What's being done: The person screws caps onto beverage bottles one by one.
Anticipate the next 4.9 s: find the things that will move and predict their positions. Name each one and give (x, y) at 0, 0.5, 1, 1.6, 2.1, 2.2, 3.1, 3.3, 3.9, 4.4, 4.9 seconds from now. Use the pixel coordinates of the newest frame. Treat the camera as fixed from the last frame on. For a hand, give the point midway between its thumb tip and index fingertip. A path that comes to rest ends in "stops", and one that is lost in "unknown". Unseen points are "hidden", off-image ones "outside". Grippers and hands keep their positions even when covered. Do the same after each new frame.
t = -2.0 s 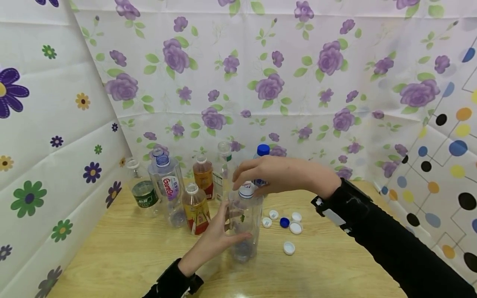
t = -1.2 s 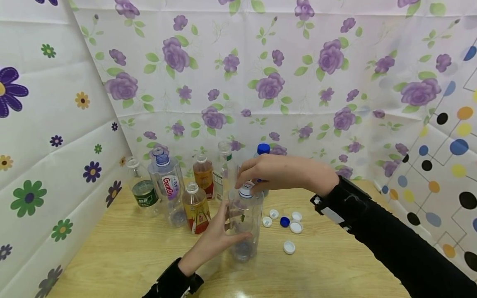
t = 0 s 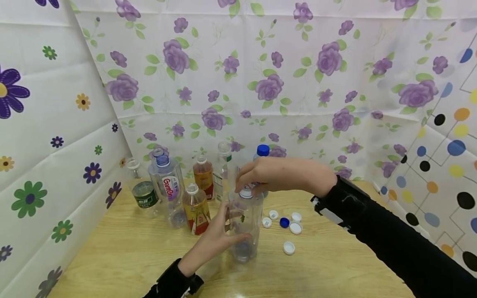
large clear plastic bottle: (244, 226) (244, 226) (245, 226) (246, 227) (245, 227) (246, 226) (269, 186) (283, 174) (292, 175) stops
white cap with dark logo: (246, 191) (246, 191) (247, 192) (248, 191) (248, 191) (248, 191) (271, 150) (287, 139) (297, 143) stops
left hand: (242, 214) (243, 214) (243, 215) (243, 216) (243, 217) (243, 216) (264, 178) (278, 167) (286, 167) (285, 170) (277, 183)
right hand: (242, 195) (242, 194) (243, 193) (243, 191) (272, 208) (275, 227) (275, 252) (275, 254) (272, 257) stops

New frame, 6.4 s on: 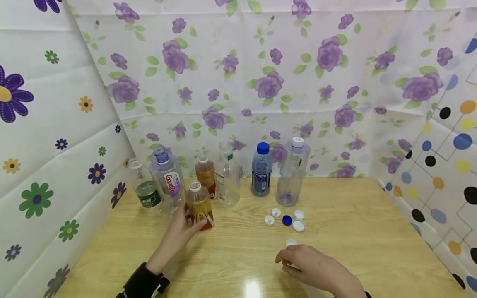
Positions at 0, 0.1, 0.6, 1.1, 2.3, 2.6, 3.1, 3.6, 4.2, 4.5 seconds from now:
tea bottle with yellow and red label: (199, 207) (201, 207) (203, 205) (237, 228) (252, 250) stops
small white cap with printed code: (269, 219) (269, 219) (269, 219) (269, 219) (269, 219) (268, 220) (268, 221) (261, 210) (257, 208) (253, 216)
left hand: (195, 204) (197, 203) (203, 199) (237, 219) (251, 236) stops
right hand: (275, 263) (275, 264) (274, 265) (275, 265) (266, 222) (262, 217) (265, 219) (256, 209) (252, 207) (250, 219)

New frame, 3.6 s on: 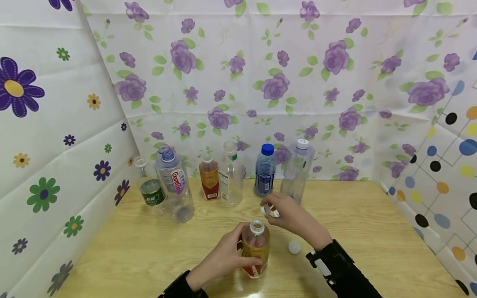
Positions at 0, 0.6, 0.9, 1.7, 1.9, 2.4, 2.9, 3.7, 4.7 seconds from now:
small white cap with printed code: (265, 210) (263, 208) (258, 216) (256, 221) (256, 221) (256, 220) (256, 222) (255, 225) (253, 226)
right hand: (260, 210) (257, 208) (255, 219) (256, 225) (256, 225) (255, 222) (253, 225) (253, 227) (250, 228)

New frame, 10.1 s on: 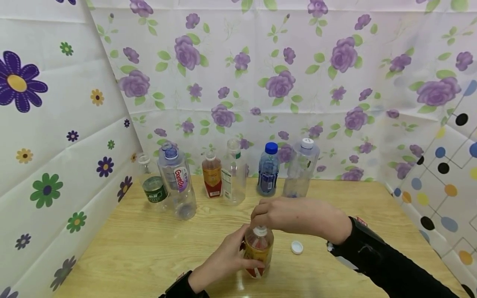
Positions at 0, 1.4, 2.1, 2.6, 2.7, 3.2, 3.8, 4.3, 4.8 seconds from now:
tea bottle with yellow and red label: (258, 251) (257, 251) (258, 251) (258, 250) (256, 245) (264, 200) (265, 191) stops
small white cap with printed code: (260, 230) (259, 229) (260, 226) (260, 225) (258, 221) (269, 177) (268, 169) stops
left hand: (260, 238) (260, 240) (260, 240) (260, 238) (257, 233) (264, 192) (259, 187) (235, 208) (144, 183)
right hand: (258, 227) (257, 229) (270, 234) (279, 242) stops

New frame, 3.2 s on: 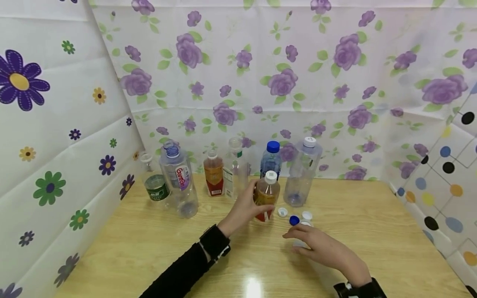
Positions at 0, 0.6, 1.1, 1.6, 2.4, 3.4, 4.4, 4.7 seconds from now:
clear bottle with green label: (155, 184) (155, 184) (155, 184) (155, 184) (151, 185) (238, 224) (252, 230) (252, 230)
left hand: (266, 191) (261, 186) (236, 207) (145, 182) (149, 178) (240, 219) (254, 216) (254, 217)
right hand: (283, 240) (283, 242) (283, 242) (284, 242) (285, 241) (293, 245) (288, 248) (290, 250)

